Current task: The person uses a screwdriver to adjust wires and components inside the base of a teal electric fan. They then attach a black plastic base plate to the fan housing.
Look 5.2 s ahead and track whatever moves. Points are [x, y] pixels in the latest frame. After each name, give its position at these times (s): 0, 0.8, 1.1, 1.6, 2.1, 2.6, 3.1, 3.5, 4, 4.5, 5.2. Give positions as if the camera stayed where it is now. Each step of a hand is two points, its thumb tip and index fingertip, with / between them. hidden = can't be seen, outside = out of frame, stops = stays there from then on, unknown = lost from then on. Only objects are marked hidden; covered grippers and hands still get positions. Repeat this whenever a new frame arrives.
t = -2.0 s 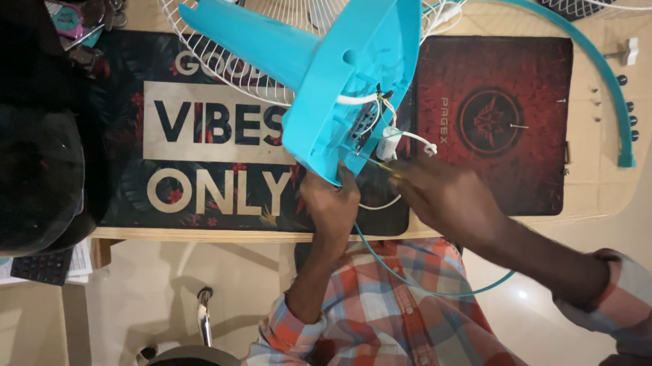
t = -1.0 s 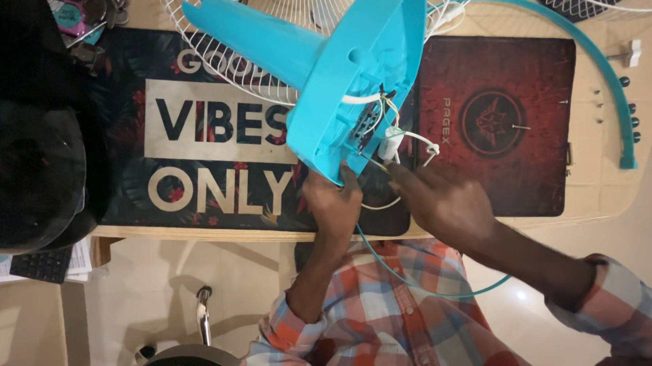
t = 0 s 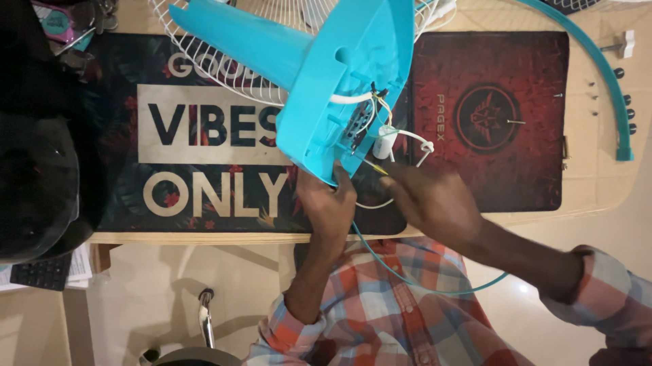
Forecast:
right hand: [391, 182]/[386, 169] [390, 186]/[385, 164] [400, 167]/[382, 179] [392, 185]/[388, 164] [393, 174]/[378, 178] [381, 184]/[387, 170] [385, 173]/[377, 165] [385, 180]/[387, 167] [388, 181]/[393, 161] [393, 183]/[390, 163] [377, 177]/[392, 175]

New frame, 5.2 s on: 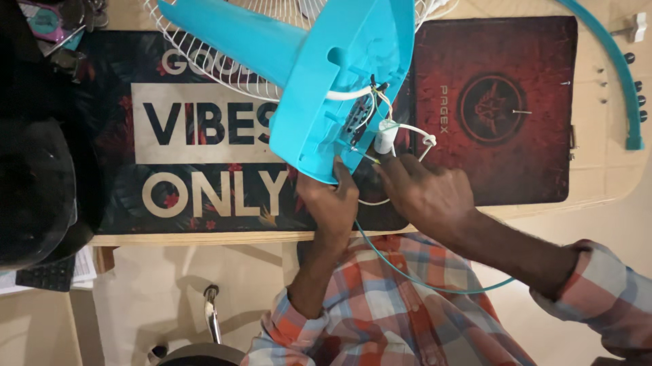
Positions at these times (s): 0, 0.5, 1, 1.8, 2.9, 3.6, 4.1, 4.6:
yellow-handled screwdriver: [385, 166] [384, 168] [387, 169] [508, 137] [496, 137] stops
white capacitor: [385, 137] [385, 137] [385, 137] [385, 137] [385, 137] [392, 158] [388, 159] [379, 148]
knotted white power cord: [429, 140] [429, 140] [429, 140] [429, 140] [337, 177] [349, 175] [353, 143] [351, 132]
left hand: [337, 160]/[333, 154] [337, 159]/[336, 157] [337, 160]/[335, 159] [348, 186]/[292, 166] [358, 186]/[357, 164] [358, 186]/[346, 157] [352, 163]/[353, 132] [351, 159]/[343, 128]
right hand: [380, 173]/[394, 171] [378, 172]/[382, 168] [377, 171]/[381, 167] [492, 151]/[505, 119] [425, 174]/[415, 147] [389, 157]/[394, 123] [392, 165]/[383, 125] [384, 150]/[376, 118]

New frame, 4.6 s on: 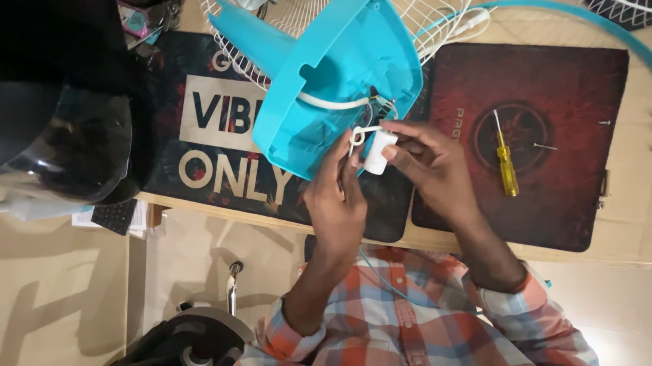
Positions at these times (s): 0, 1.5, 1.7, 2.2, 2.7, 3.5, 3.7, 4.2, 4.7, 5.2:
white capacitor: [380, 153] [387, 147] [389, 151] [390, 153] [407, 144] [397, 149] [398, 150] [400, 153] [385, 146] [381, 141]
knotted white power cord: [358, 136] [363, 149] [361, 147] [364, 145] [362, 143] [367, 151] [365, 151] [366, 148] [372, 152] [369, 157]
left hand: [351, 160]/[345, 130] [365, 180]/[353, 146] [365, 178]/[352, 146] [375, 174]/[357, 143] [369, 172]/[353, 141] [371, 179]/[356, 149] [372, 178]/[356, 148] [373, 176]/[358, 145] [378, 179]/[364, 150] [376, 177]/[364, 150]
right hand: [388, 156]/[386, 126] [400, 154]/[407, 103] [403, 158]/[407, 99] [402, 165]/[405, 145] [394, 167]/[418, 137] [385, 164]/[400, 129] [383, 166]/[403, 131] [406, 160]/[412, 133] [396, 148]/[405, 128] [389, 145]/[413, 111]

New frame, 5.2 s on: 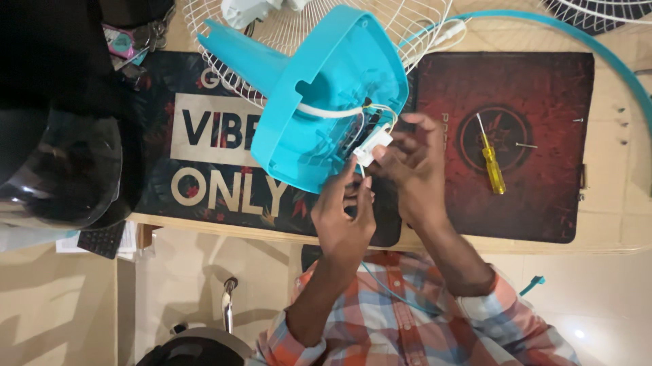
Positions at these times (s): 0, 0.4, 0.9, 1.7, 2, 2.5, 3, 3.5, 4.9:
white capacitor: [373, 146] [361, 143] [349, 136] [344, 138] [343, 140] [343, 141] [343, 141] [340, 141] [348, 135]
knotted white power cord: [361, 163] [348, 156] [339, 149] [336, 151] [337, 156] [332, 150] [333, 151] [331, 149] [334, 146]
left hand: [369, 182]/[356, 156] [361, 178]/[342, 146] [357, 175]/[328, 140] [369, 185]/[326, 143] [317, 204]/[266, 185] [351, 157]/[306, 137] [335, 163]/[312, 143] [336, 159]/[316, 146] [343, 152]/[317, 139]
right hand: [380, 151]/[402, 117] [367, 158]/[367, 117] [354, 148]/[355, 115] [346, 153]/[346, 120] [346, 154]/[349, 123] [349, 155]/[347, 125] [346, 157]/[348, 125] [344, 159]/[345, 126] [579, 124]/[581, 120]

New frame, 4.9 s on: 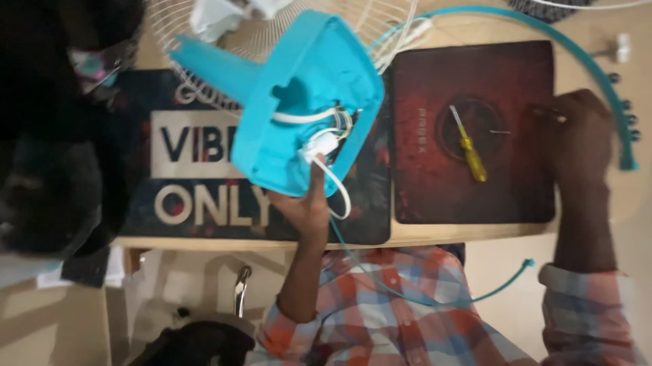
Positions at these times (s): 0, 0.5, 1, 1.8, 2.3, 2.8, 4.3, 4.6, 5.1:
short silver screw: hidden [526, 116] [531, 117] [540, 114] [379, 155] [320, 153] stops
left hand: [320, 161]/[294, 151] [321, 161]/[303, 151] [321, 162]/[288, 152] [319, 161]/[287, 149] [323, 163]/[301, 151] [323, 166]/[306, 153] [324, 167]/[312, 157] stops
right hand: [543, 114]/[544, 111] [528, 117]/[532, 107] [533, 119]/[531, 107] [551, 116]/[552, 113] [392, 154]/[391, 144] [329, 156]/[326, 147] [324, 152]/[321, 140] [325, 154]/[320, 143] [326, 158]/[322, 142]

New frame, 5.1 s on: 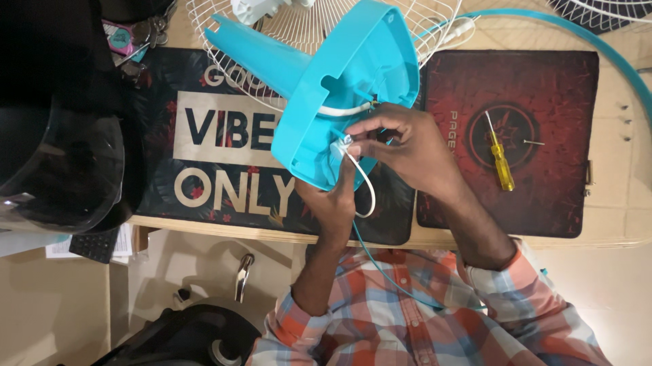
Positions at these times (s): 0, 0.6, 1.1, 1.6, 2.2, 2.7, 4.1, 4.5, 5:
teal electric fan: [334, 85] [329, 89] [336, 84] [336, 86] [335, 87] [337, 85] [347, 78] [351, 76] [353, 76]
yellow-handled screwdriver: [498, 153] [498, 153] [497, 148] [401, 169] [395, 166] [388, 164] [393, 156] [378, 155] [380, 165]
white capacitor: [349, 140] [354, 138] [358, 136] [357, 137] [357, 137] [357, 136] [359, 135] stops
right hand: [354, 148]/[351, 131] [507, 161]/[522, 147] [493, 163]/[502, 153] [408, 179]/[418, 169] [400, 177]/[411, 167] [397, 174]/[410, 164] [407, 144]/[406, 163] [398, 167]/[391, 141] [398, 167]/[398, 152]

